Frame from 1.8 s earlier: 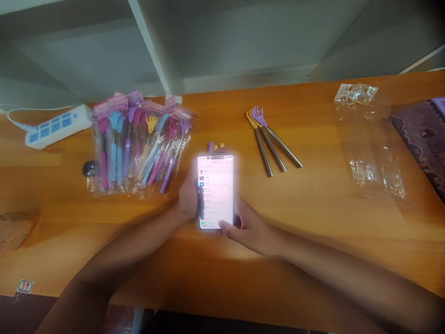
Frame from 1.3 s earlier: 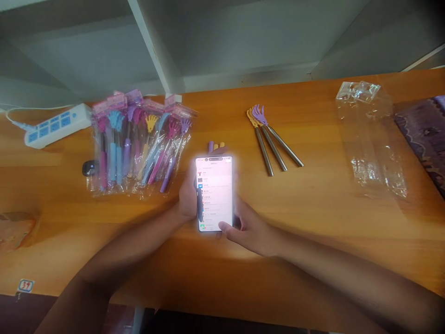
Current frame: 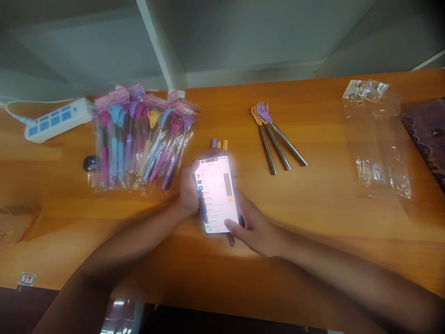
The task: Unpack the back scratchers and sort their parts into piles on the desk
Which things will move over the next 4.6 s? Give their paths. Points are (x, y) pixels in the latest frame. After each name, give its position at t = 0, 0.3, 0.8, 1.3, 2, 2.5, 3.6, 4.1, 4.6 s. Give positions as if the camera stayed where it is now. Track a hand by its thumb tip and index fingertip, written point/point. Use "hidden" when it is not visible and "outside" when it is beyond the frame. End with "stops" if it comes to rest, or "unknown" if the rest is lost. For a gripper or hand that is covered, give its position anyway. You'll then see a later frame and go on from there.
smartphone: (218, 195) (218, 196) (218, 197) (218, 196) (218, 196) (218, 195) (217, 188) (221, 189) (200, 183)
left hand: (201, 156)/(226, 151) (210, 158)/(226, 160) (211, 158)/(227, 164) (210, 156)/(227, 161) (209, 157)/(229, 161) (208, 159)/(230, 160) (195, 154)/(225, 163) unknown
right hand: (221, 223)/(213, 192) (220, 224)/(214, 189) (220, 224)/(212, 190) (220, 223)/(214, 188) (220, 222)/(214, 186) (220, 222)/(215, 188) (224, 219)/(220, 196) (224, 219)/(220, 182) (222, 243)/(212, 206)

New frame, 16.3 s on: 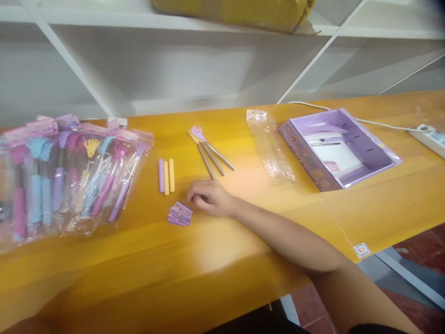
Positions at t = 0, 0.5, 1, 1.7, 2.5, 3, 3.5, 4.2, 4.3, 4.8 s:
purple-claw metal back scratcher: (132, 172) (132, 172) (132, 172) (135, 237) (171, 254) (174, 259) stops
purple handle sleeve: (118, 204) (118, 204) (118, 204) (120, 284) (172, 320) (174, 327) (175, 333) stops
clear plastic wrapper: (129, 180) (129, 180) (129, 180) (136, 240) (170, 268) (172, 274) stops
pink label card: (143, 138) (143, 138) (143, 138) (160, 179) (166, 203) (172, 210) (175, 212) stops
right hand: (194, 196)/(190, 205) (195, 197)/(189, 206) (192, 199)/(187, 207) (192, 191)/(190, 181) (183, 208)/(175, 203) (185, 207)/(177, 203) (188, 204)/(182, 198) (198, 191)/(200, 190) (194, 201)/(196, 200) (188, 204)/(190, 205)

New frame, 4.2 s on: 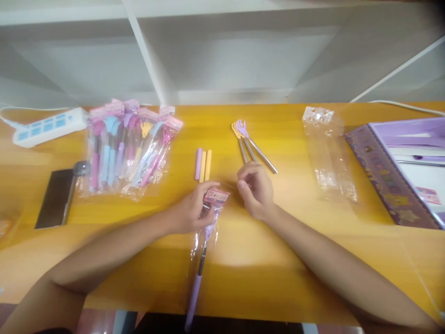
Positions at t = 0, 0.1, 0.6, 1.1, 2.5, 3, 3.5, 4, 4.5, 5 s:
purple-claw metal back scratcher: (206, 241) (206, 242) (204, 242) (201, 239) (263, 222) (255, 208) (244, 198) (250, 193) (277, 206) (353, 281)
purple handle sleeve: (193, 301) (193, 301) (193, 302) (203, 292) (216, 230) (214, 223) (208, 214) (196, 192) (194, 195) (208, 223)
clear plastic wrapper: (203, 252) (203, 253) (202, 254) (202, 246) hidden (434, 137) (348, 155) (337, 154) stops
pink label card: (216, 197) (215, 196) (213, 197) (220, 183) (201, 197) stops
left hand: (214, 211)/(220, 185) (213, 210)/(221, 182) (211, 208)/(219, 181) (203, 193)/(197, 173) (226, 248)/(228, 244) (228, 233)/(226, 241) (220, 217)/(228, 223) (211, 200)/(203, 199) (212, 202)/(196, 203) (221, 243)/(197, 235)
right hand: (237, 183)/(239, 182) (230, 192)/(234, 191) (223, 194)/(225, 195) (229, 181)/(231, 186) unknown

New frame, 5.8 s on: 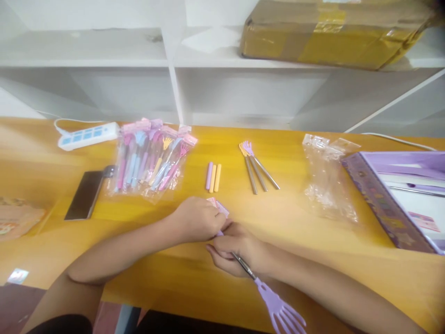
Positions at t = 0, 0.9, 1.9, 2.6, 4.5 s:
purple-claw metal back scratcher: (252, 275) (247, 263) (253, 305) (266, 255) hidden
purple handle sleeve: (213, 227) (209, 214) (218, 232) (212, 203) (197, 169)
left hand: (224, 216)/(212, 224) (223, 208)/(210, 214) (234, 224)/(215, 223) (235, 211)/(225, 219) (197, 180)/(199, 160)
right hand: (210, 250)/(234, 258) (214, 249)/(215, 241) (216, 296)/(239, 293) (237, 246)/(250, 259) unknown

